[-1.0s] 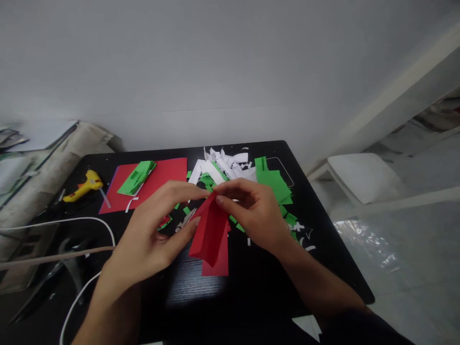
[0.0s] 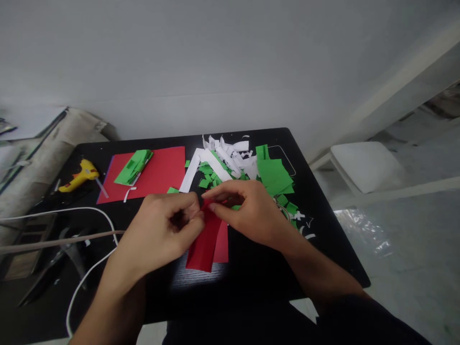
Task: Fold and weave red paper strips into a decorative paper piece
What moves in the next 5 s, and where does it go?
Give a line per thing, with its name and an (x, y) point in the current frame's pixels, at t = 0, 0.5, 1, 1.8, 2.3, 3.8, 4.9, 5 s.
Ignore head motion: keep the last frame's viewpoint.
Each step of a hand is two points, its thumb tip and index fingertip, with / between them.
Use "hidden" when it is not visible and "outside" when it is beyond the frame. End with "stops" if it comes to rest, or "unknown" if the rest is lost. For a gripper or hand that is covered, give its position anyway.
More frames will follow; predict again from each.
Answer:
folded red paper piece: (205, 237) (198, 242) (198, 239) (206, 227) (214, 227) (215, 233) (212, 238) (211, 238)
left hand: (197, 215)/(187, 230) (195, 215)/(176, 227) (197, 211)/(172, 225) (194, 201)/(206, 191) (200, 196)/(205, 193) (208, 200)/(211, 205) (200, 212)/(216, 208) (201, 213)/(215, 208)
right hand: (211, 206)/(198, 199) (203, 214)/(192, 208) (201, 212)/(193, 212) (207, 202)/(210, 190) (209, 199)/(208, 191) (214, 205)/(212, 206) (215, 206)/(214, 199) (216, 208)/(215, 199)

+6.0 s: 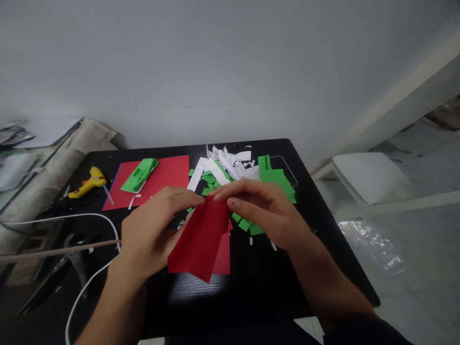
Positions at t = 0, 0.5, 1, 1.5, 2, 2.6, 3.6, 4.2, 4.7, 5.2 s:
folded red paper piece: (201, 238) (202, 239) (203, 244) (211, 248) (218, 247) (206, 199) (212, 197) (206, 216) (212, 241) (201, 239)
left hand: (196, 214)/(206, 203) (200, 211)/(209, 199) (199, 216)/(213, 209) (201, 217)/(210, 210) (206, 216)/(218, 211) (211, 206)/(218, 198) (208, 201)/(212, 198) (205, 203)/(206, 201) (196, 213)/(222, 217) (205, 217)/(209, 221)
right hand: (227, 202)/(215, 203) (223, 210)/(210, 202) (225, 211)/(211, 203) (222, 212)/(218, 205) (220, 215)/(218, 210) (227, 195)/(216, 192) (218, 197)/(210, 195) (214, 199)/(207, 197) (213, 208)/(209, 202) (211, 218)/(207, 208)

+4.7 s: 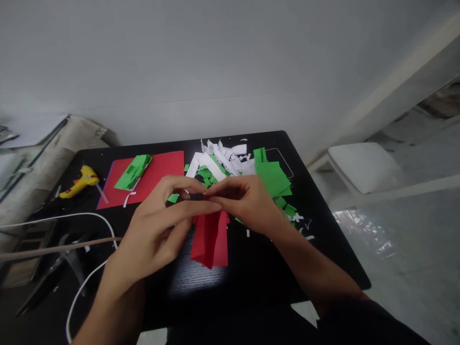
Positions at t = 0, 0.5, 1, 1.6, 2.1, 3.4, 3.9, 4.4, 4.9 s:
folded red paper piece: (206, 235) (195, 233) (198, 236) (212, 239) (225, 228) (222, 239) (212, 243) (212, 245) (205, 236)
left hand: (189, 208)/(215, 211) (199, 211)/(203, 215) (206, 218)/(205, 217) (195, 204)/(203, 199) (198, 205)/(202, 199) (193, 210)/(199, 210) (191, 211)/(201, 213) (191, 207)/(196, 199) (195, 203)/(201, 195)
right hand: (207, 202)/(203, 196) (205, 212)/(201, 203) (208, 214)/(202, 206) (205, 211)/(205, 198) (206, 201)/(207, 194) (209, 200)/(206, 206) (213, 202)/(202, 204) (208, 203)/(206, 195) (211, 204)/(207, 192)

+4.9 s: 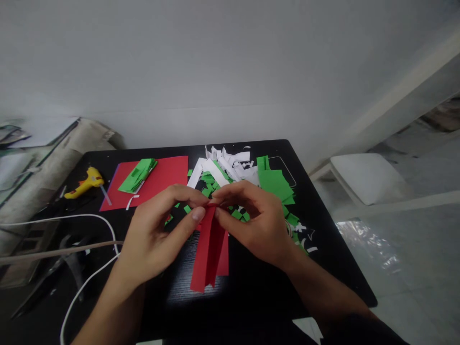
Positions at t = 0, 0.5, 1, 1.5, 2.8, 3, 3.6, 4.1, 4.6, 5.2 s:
folded red paper piece: (209, 244) (214, 242) (215, 239) (213, 228) (211, 237) (212, 238) (216, 239) (210, 242) (215, 236) (217, 245)
left hand: (199, 210)/(206, 202) (205, 217)/(214, 211) (205, 211)/(211, 209) (200, 204)/(201, 200) (204, 207)/(205, 203) (205, 207)/(204, 205) (201, 211)/(219, 206) (201, 208)/(214, 206) (205, 207)/(211, 201) (199, 216)/(211, 218)

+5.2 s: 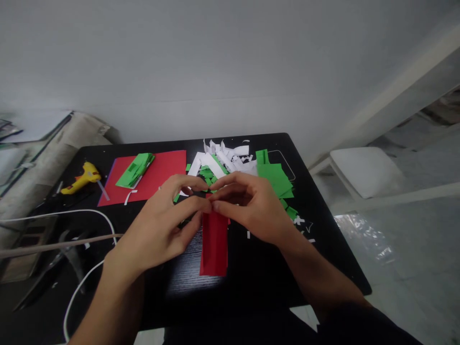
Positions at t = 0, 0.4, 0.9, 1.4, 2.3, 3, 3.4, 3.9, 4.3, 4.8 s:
folded red paper piece: (215, 238) (227, 241) (224, 222) (205, 225) (205, 199) (209, 205) (211, 199) (211, 201) (210, 198) (208, 195)
left hand: (197, 210)/(210, 211) (206, 220)/(213, 224) (205, 223)/(207, 226) (193, 212)/(203, 212) (199, 211)/(190, 186) (190, 194)/(200, 195) (207, 195)/(205, 200) (204, 191)/(202, 205) (206, 194)/(203, 201) (190, 195)/(203, 192)
right hand: (212, 207)/(210, 191) (208, 206)/(211, 209) (220, 193)/(214, 201) (217, 228)/(223, 208) (213, 206)/(222, 189) (206, 204)/(211, 192) (206, 199)/(212, 189) (210, 198)/(214, 190) (208, 200)/(213, 192) (224, 180)/(225, 174)

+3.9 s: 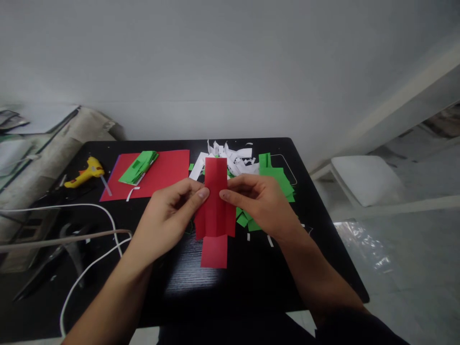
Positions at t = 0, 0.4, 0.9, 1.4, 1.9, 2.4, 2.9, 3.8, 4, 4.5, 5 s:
folded red paper piece: (216, 200) (216, 198) (214, 194) (218, 184) (217, 182) (218, 183) (216, 183) (213, 178) (217, 180) (218, 182) (215, 199)
left hand: (209, 190)/(206, 204) (212, 193)/(208, 200) (196, 193)/(209, 191) (197, 187)/(197, 178) (209, 190)/(202, 206) (206, 188)/(200, 206) (207, 189)/(199, 207) (206, 187)/(199, 203) (207, 189)/(200, 204) (207, 192)/(207, 192) (200, 193)/(212, 192)
right hand: (216, 197)/(219, 189) (214, 199)/(219, 191) (230, 180)/(231, 175) (218, 191)/(232, 165) (219, 187)/(229, 170) (217, 191)/(222, 177) (219, 187)/(222, 177) (228, 177)/(230, 170) (222, 183)/(229, 169) (219, 189)/(221, 183) (219, 189)/(220, 187)

